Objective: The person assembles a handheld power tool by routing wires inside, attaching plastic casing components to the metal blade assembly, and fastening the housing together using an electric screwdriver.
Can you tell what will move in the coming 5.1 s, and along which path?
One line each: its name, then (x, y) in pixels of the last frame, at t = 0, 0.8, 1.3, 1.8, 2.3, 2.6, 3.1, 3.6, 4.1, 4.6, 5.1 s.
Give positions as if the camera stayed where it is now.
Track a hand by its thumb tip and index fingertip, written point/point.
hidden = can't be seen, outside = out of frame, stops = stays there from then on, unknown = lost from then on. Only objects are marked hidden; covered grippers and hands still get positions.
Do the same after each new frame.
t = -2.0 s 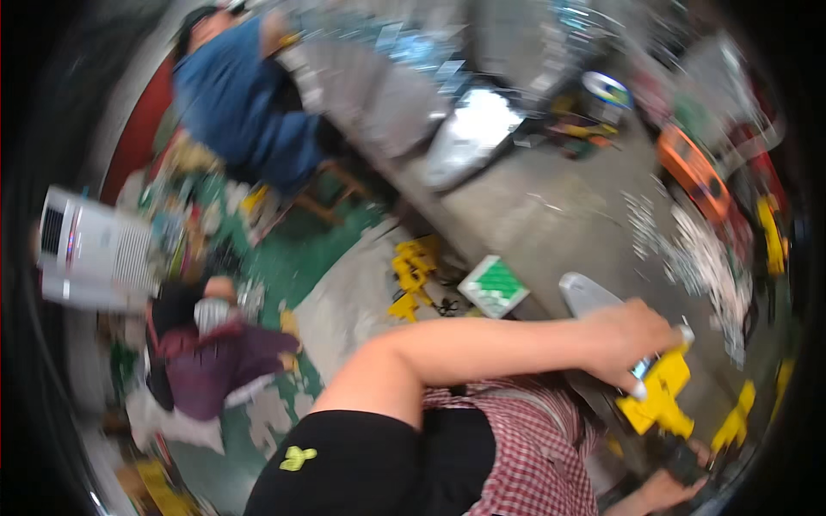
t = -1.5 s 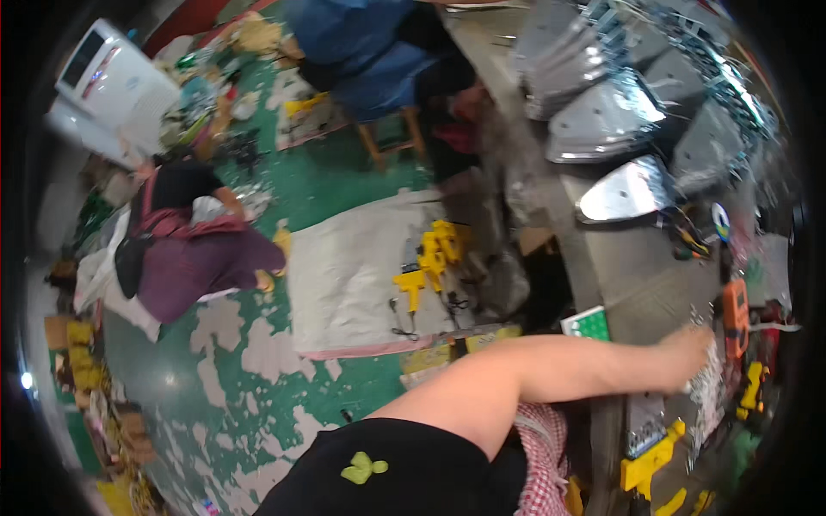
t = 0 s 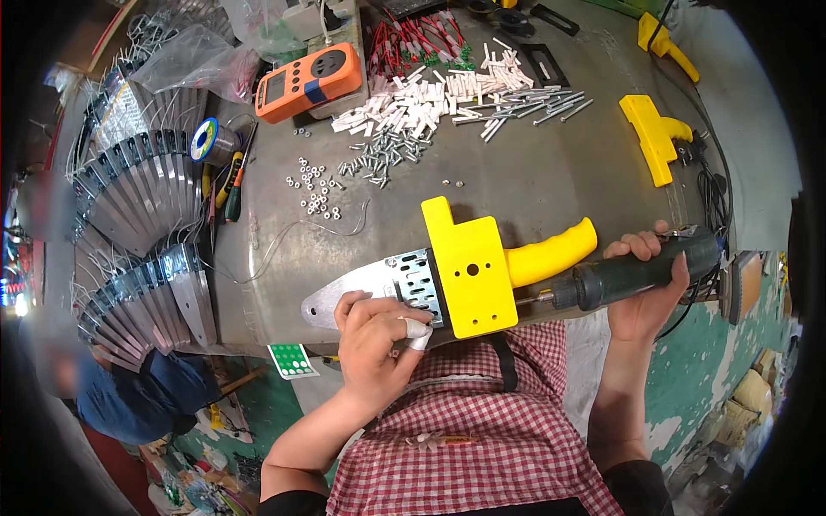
yellow-handled tool with metal blade: (441, 284) (435, 289) (428, 281) (428, 288) (428, 288) (428, 288) (428, 288) (425, 280) (405, 285) (406, 283) (411, 275)
dark green electric screwdriver: (632, 275) (638, 274) (640, 263) (643, 203) (641, 153) stops
left hand: (420, 329)/(414, 333) (424, 333)/(424, 318) (429, 326)/(424, 317) (309, 373)/(293, 361) (317, 367)/(305, 353) (317, 369)/(305, 355) (265, 367)/(251, 355) (378, 316)/(363, 249) (412, 311)/(399, 276) (394, 249)/(398, 224) (432, 279)/(429, 212)
right hand: (683, 257)/(665, 223) (678, 256)/(662, 225) (685, 238)/(665, 209) (579, 139)/(576, 103) (312, 357)/(304, 352) (311, 357)/(300, 352) (480, 203)/(479, 200) (503, 235)/(493, 218) (508, 287)/(511, 269) (447, 290)/(445, 282) (447, 53)/(456, 49)

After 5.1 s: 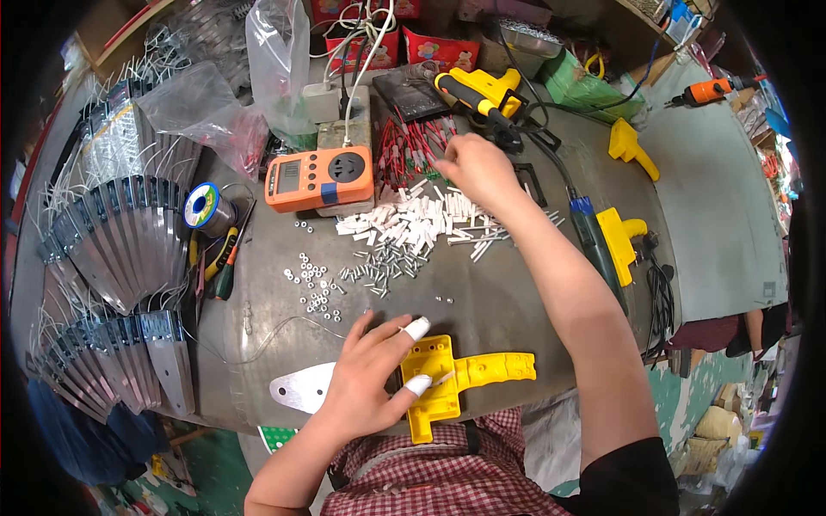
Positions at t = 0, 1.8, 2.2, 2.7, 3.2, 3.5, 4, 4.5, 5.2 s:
red and black indicator light wires: hidden (548, 314) (498, 313) (460, 342) (448, 366) (443, 367) (441, 320) (437, 342) (431, 371)
left hand: (420, 379)/(422, 326) (329, 490)/(344, 479) (441, 403)/(456, 369) (431, 389)/(430, 376) (413, 397)/(410, 387) (408, 399)/(406, 383) (405, 397)/(405, 386) (406, 398)/(405, 386) (405, 399)/(372, 340)
right hand: (439, 166)/(447, 162) (542, 350)/(532, 353) (469, 339)/(464, 332) (452, 345)/(451, 338) (450, 354)/(454, 350) (451, 349)/(449, 348) (428, 333)/(432, 321) (432, 360)/(437, 354) (498, 374)/(490, 341)

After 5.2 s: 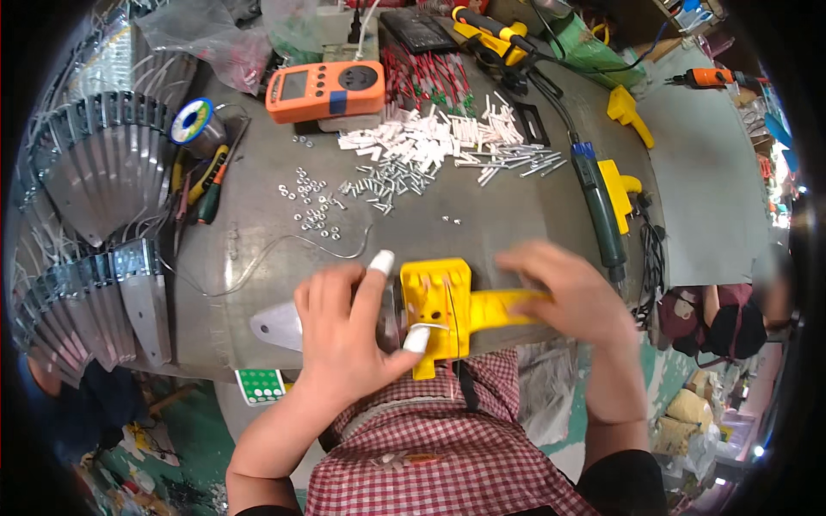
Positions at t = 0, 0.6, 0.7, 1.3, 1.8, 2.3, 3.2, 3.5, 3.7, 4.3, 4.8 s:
yellow-handled tool with metal blade: (404, 313) (404, 354) (403, 359) (396, 372) (412, 319) stops
red and black indicator light wires: (443, 295) (383, 415) (372, 416) (351, 433) (428, 305) (428, 287) (425, 265) (430, 262) (436, 261) (407, 278) (406, 276)
left hand: (410, 330)/(380, 255) (422, 374)/(410, 326) (414, 385)/(411, 345) (414, 406)/(401, 362) (399, 293)/(396, 269) (397, 290)/(390, 279) (419, 315)/(408, 284) (424, 338)/(443, 328) (433, 355)/(435, 330) (391, 287)/(393, 262) (393, 285)/(390, 262)
right hand: (512, 303)/(503, 267) (518, 384)/(510, 372) (510, 390)/(501, 378) (500, 410)/(489, 393) (502, 300)/(493, 291) (463, 282)/(458, 277) (434, 273)/(429, 263) (433, 266)/(429, 256) (434, 264)/(434, 256) (420, 286)/(416, 274) (421, 283)/(418, 276)

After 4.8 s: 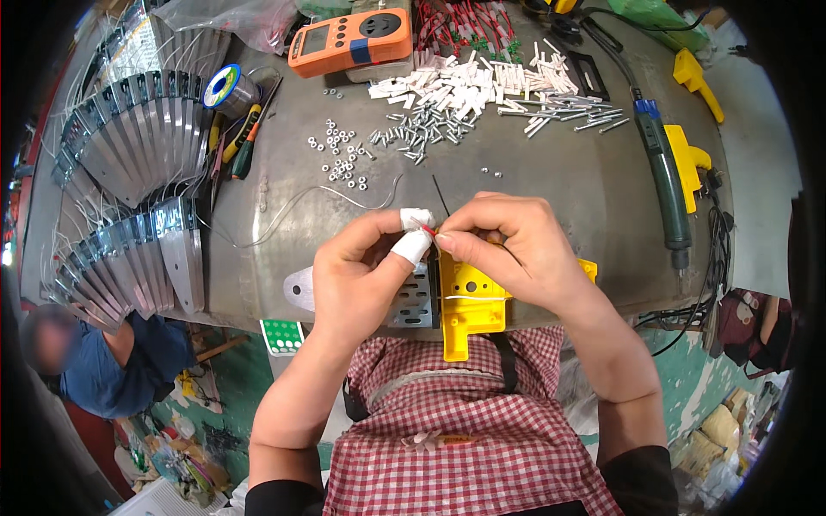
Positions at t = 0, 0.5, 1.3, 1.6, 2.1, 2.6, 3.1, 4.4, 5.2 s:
red and black indicator light wires: (434, 233) (435, 242) (430, 240) (424, 245) (415, 254) (443, 248) (429, 239) (414, 246) (413, 249)
left hand: (419, 243)/(418, 218) (418, 245)/(412, 215) (387, 261)/(400, 235) (394, 249)/(391, 230) (398, 265)/(394, 245) (379, 250)/(365, 233) (379, 262)/(389, 237) (353, 229)/(363, 216) (370, 249)/(368, 232)
right hand: (446, 242)/(446, 235) (441, 253)/(446, 242) (428, 249)/(437, 238) (429, 266)/(435, 262) (422, 257)/(427, 250) (428, 266)/(431, 253) (426, 257)/(435, 239) (423, 256)/(436, 252) (427, 260)/(441, 255)

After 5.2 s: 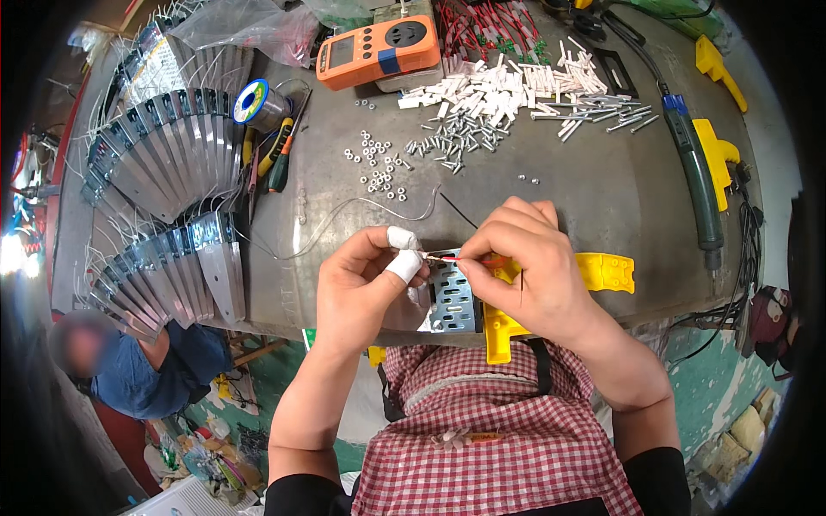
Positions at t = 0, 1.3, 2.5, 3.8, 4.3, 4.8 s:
yellow-handled tool with metal blade: (480, 288) (480, 288) (434, 286) (485, 295) stops
red and black indicator light wires: (454, 259) (474, 264) (500, 270) stops
black power cord: hidden hidden (736, 236) (684, 141) (678, 148) (686, 141)
left hand: (411, 260)/(409, 243) (421, 270)/(424, 253) (401, 329)/(390, 231) (527, 149)/(528, 110) (485, 67)/(478, 45) (507, 198)/(505, 174)
right hand: (468, 269)/(481, 265) (457, 277)/(462, 268) (754, 243)/(759, 244) (586, 183)/(575, 165) (568, 191)/(559, 179) (553, 201)/(541, 184)

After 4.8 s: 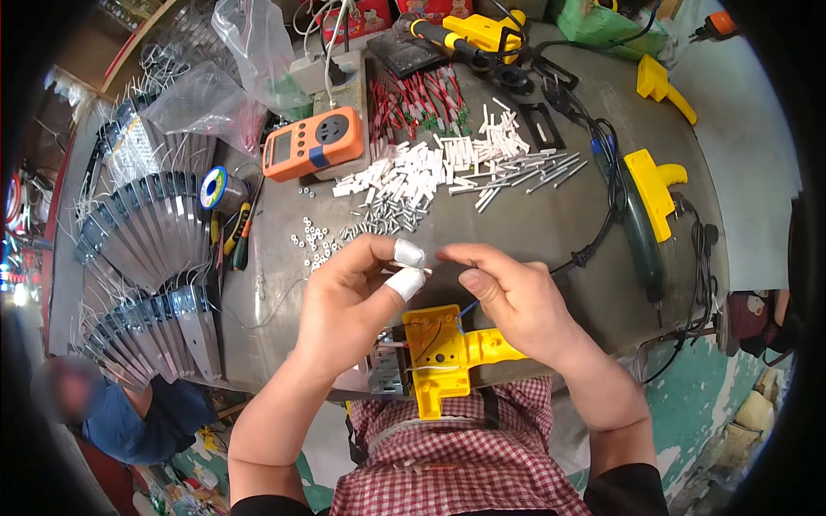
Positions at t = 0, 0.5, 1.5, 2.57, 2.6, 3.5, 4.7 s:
black power cord: (609, 187) (607, 190) (613, 177) (573, 176) (568, 174) (565, 194) (562, 191)
small white insulating sleeves: (407, 270) (406, 269) (472, 261) hidden hidden hidden hidden
left hand: (414, 279)/(412, 259) (417, 286)/(409, 261) (454, 278)/(463, 254) (436, 395)/(439, 371) (446, 380)/(450, 359) (391, 338)/(390, 322) (399, 329)/(375, 288)
right hand: (459, 276)/(451, 260) (447, 287)/(443, 272) (497, 275)/(487, 213) (420, 294)/(416, 284) (411, 300)/(407, 290) (413, 346)/(422, 339) (430, 290)/(436, 298)

